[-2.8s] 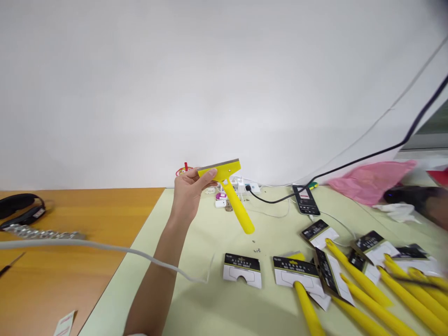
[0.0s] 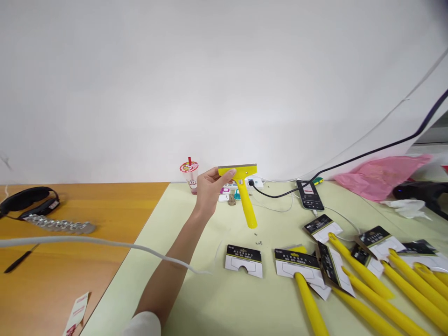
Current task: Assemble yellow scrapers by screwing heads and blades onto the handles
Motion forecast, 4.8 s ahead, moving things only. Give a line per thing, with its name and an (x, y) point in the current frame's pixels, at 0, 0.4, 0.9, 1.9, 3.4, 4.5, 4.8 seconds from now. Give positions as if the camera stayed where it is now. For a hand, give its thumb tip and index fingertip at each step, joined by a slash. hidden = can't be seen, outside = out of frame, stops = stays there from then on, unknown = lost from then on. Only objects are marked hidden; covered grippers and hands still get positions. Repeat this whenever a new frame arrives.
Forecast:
yellow scraper: (243, 189) (253, 202) (257, 211) (220, 181) (251, 205) (234, 187) (236, 189)
green and yellow screwdriver: hidden (334, 200) (291, 193) hidden (281, 188) hidden hidden
left hand: (236, 169)/(234, 170) (252, 182)/(249, 184) (261, 195)/(258, 192) (221, 162)/(217, 170) (261, 189)/(255, 195) (237, 172)/(233, 177) (241, 173)/(236, 178)

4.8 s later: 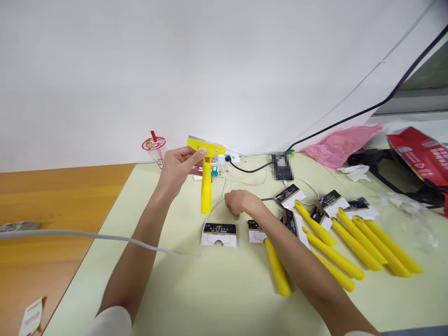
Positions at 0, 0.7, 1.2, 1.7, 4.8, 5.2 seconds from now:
yellow scraper: (207, 168) (231, 195) (232, 198) (231, 198) (276, 240) (278, 240)
green and yellow screwdriver: hidden (249, 168) (249, 169) (251, 171) (272, 258) (273, 257)
left hand: (211, 149)/(207, 155) (244, 176)/(236, 184) (246, 185)/(237, 191) (245, 186)/(238, 190) unknown
right hand: (242, 221)/(232, 212) (239, 172)/(239, 175) (235, 177)/(237, 176) (234, 177)/(243, 181) (267, 213)/(263, 233) (268, 212)/(264, 230)

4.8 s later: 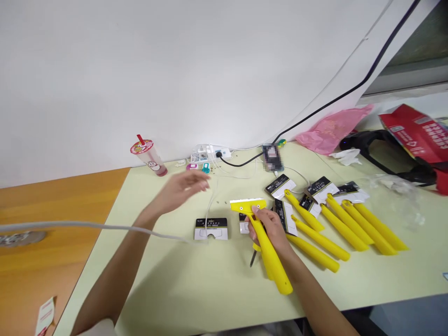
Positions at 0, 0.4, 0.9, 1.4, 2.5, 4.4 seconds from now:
yellow scraper: (260, 231) (262, 231) (259, 230) (259, 229) (249, 220) (253, 220)
green and yellow screwdriver: (256, 247) (256, 247) (256, 245) (255, 242) (245, 233) (249, 233)
right hand: (250, 206)/(249, 225) (251, 205)/(250, 222) (250, 204)/(250, 224) (248, 204)/(248, 223) (237, 194)/(237, 210) (243, 195)/(244, 210)

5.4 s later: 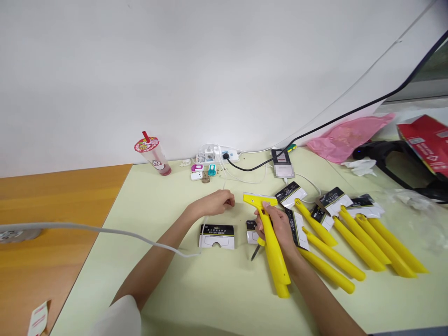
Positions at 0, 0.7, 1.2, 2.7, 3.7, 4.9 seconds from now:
yellow scraper: (268, 227) (274, 224) (278, 222) (275, 227) (247, 197) (228, 168)
green and yellow screwdriver: (261, 242) (265, 236) (267, 235) (268, 247) (252, 219) (254, 180)
left hand: (226, 206)/(233, 209) (230, 203)/(238, 207) (235, 201)/(241, 205) (206, 212)/(203, 218) (271, 222)/(268, 173) (228, 188)/(242, 155)
right hand: (260, 201)/(257, 215) (272, 199)/(268, 213) (276, 197)/(271, 211) (269, 203)/(271, 218) (260, 172)/(257, 194) (233, 173)/(232, 176)

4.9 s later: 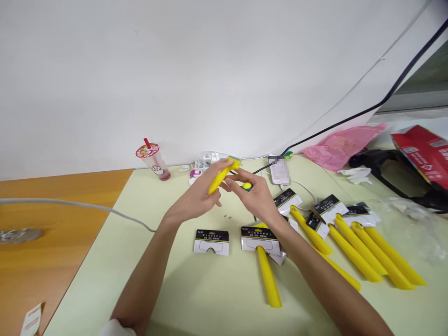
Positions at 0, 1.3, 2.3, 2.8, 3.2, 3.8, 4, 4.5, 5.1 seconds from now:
yellow scraper: (222, 175) (204, 216) (206, 217) (206, 217) (206, 215) (208, 216) (209, 218) stops
green and yellow screwdriver: (246, 187) hidden hidden hidden (239, 202) (244, 191) (239, 197) (238, 196) (238, 192)
left hand: (221, 193)/(235, 163) (208, 227)/(199, 191) (210, 228)/(204, 193) (210, 227)/(203, 192) (210, 225)/(202, 191) (213, 226)/(206, 192) (214, 228)/(209, 194) (216, 228)/(211, 196) (216, 230)/(212, 198)
right hand: (226, 179)/(226, 182) (235, 225)/(233, 217) (236, 217)/(233, 216) (236, 215)/(233, 217) (234, 205)/(232, 209) (228, 191)/(226, 194) (226, 196)/(224, 200) (226, 199)/(226, 200) (227, 200)/(230, 200)

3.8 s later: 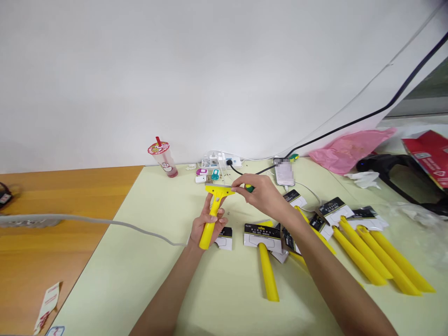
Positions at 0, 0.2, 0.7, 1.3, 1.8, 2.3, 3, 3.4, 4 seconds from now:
yellow scraper: (213, 211) (214, 213) (215, 213) (215, 214) (215, 214) (210, 209) (202, 207) stops
green and yellow screwdriver: (249, 188) (243, 193) (243, 193) (243, 189) (242, 187) (245, 160) (234, 160) (230, 163) (227, 166)
left hand: (218, 219)/(211, 188) (219, 221)/(214, 191) (221, 222)/(216, 193) (220, 223)/(218, 194) (218, 225)/(216, 194) (214, 217)/(210, 191) (205, 213)/(198, 187) (206, 213)/(201, 188) (207, 215)/(202, 188)
right hand: (233, 187)/(231, 190) (231, 192)/(229, 196) (231, 195)/(231, 196) (231, 196)/(234, 196) (230, 198)/(236, 192) (229, 159)/(233, 152) (225, 157)/(234, 150) (221, 162)/(228, 155) (217, 167)/(223, 159)

